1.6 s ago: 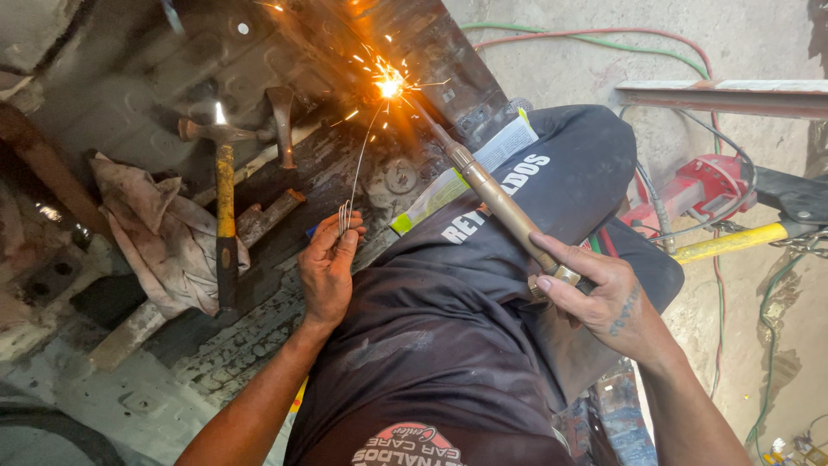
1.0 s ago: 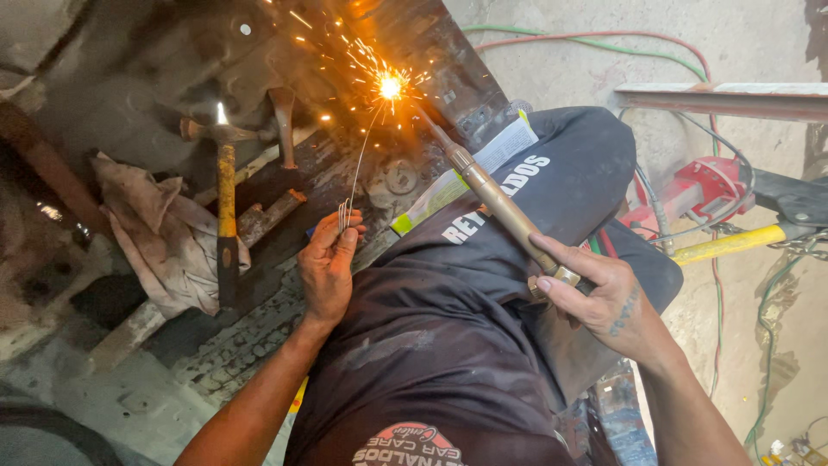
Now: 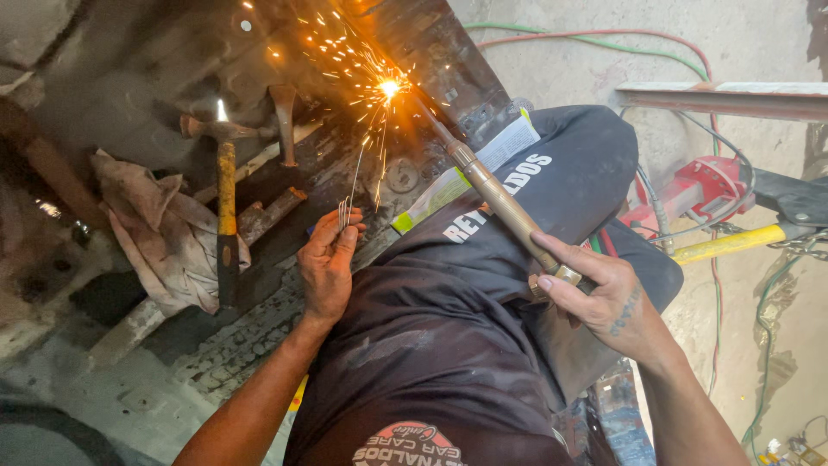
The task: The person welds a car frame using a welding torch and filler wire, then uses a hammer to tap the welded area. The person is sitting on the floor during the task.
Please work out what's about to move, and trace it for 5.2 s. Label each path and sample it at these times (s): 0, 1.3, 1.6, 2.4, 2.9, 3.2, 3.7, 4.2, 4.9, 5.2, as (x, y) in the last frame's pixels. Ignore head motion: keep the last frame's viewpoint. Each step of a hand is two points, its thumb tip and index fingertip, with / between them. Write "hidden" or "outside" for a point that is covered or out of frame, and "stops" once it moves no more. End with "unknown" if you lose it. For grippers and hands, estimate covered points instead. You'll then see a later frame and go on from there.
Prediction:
left hand: (351, 227)/(359, 218) (353, 224)/(360, 213) (354, 224)/(361, 211) (356, 222)/(360, 209) (355, 221)/(362, 209) (358, 219)/(363, 206) (355, 216)/(361, 205) stops

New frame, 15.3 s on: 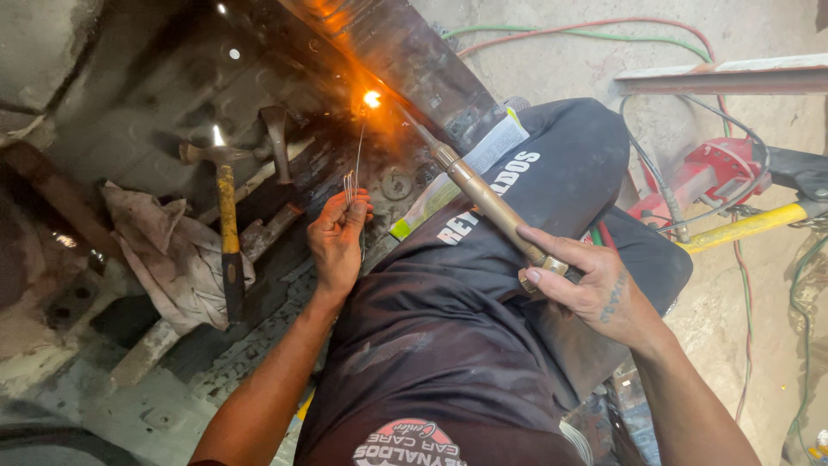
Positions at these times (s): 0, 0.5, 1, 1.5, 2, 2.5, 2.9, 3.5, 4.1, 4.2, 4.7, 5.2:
brass welding torch: (484, 195) (482, 195) (484, 194) (483, 195) (484, 196) (487, 199) (615, 188) (620, 143) (671, 130) (677, 130) (671, 126) (689, 138)
coiled filler wire: (352, 185) (353, 185) (353, 184) (354, 182) (355, 184) (347, 195) (335, 220) (344, 210) (344, 232) stops
long brown flat bar: (63, 202) (63, 202) (63, 202) (63, 202) (63, 202) (63, 202) (63, 202) (63, 202) (40, 211) (55, 215) (63, 207) (256, 45)
left hand: (362, 200)/(365, 189) (364, 201)/(366, 190) (364, 198)/(368, 190) (364, 197)/(368, 187) (364, 197)/(369, 190) (350, 207)/(361, 202) (339, 226)/(339, 217) (339, 222)/(324, 196) (75, 196)/(8, 200) (92, 197)/outside (105, 226)/(60, 219) (271, 32)/(229, 12)
right hand: (532, 276)/(522, 231) (530, 274)/(521, 230) (531, 275)/(520, 230) (531, 274)/(521, 231) (532, 277)/(523, 232) (549, 282)/(535, 240) (668, 307)/(667, 251) (646, 260)/(652, 214) (674, 242)/(683, 204) (676, 245)/(686, 200) (666, 234)/(672, 189) (681, 253)/(691, 202)

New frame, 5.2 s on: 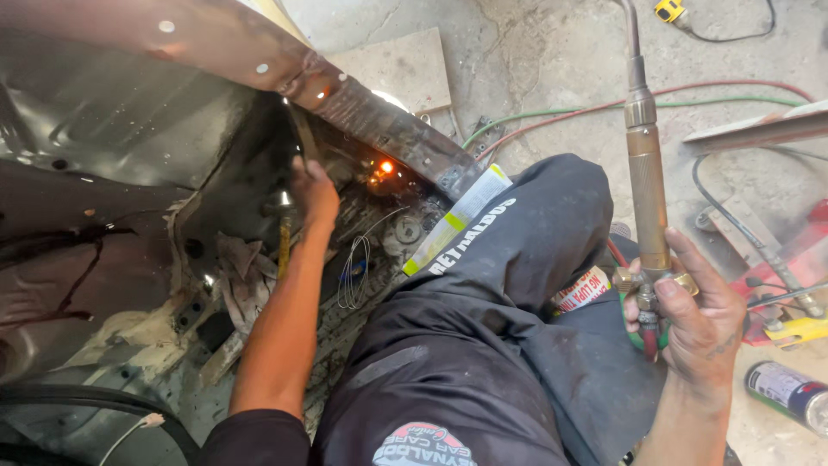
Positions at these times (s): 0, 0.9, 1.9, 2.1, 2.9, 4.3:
brass welding torch: (646, 171) (609, 174) (601, 172) (607, 174) (614, 185) (510, 239)
coiled filler wire: (356, 265) (356, 265) (356, 265) (356, 265) (356, 265) (324, 251)
long brown flat bar: (305, 142) (381, 196) (369, 173) (403, 205) (336, 175) (241, 240)
left hand: (309, 133)/(292, 126) (397, 209)/(379, 187) (390, 163)/(369, 150) (409, 185)/(376, 163) (351, 173)/(327, 159) (308, 279)/(309, 273)
right hand: (663, 282)/(671, 232) (633, 286)/(642, 236) (624, 286)/(631, 234) (630, 285)/(639, 233) (637, 300)/(647, 247) (598, 342)/(579, 286)

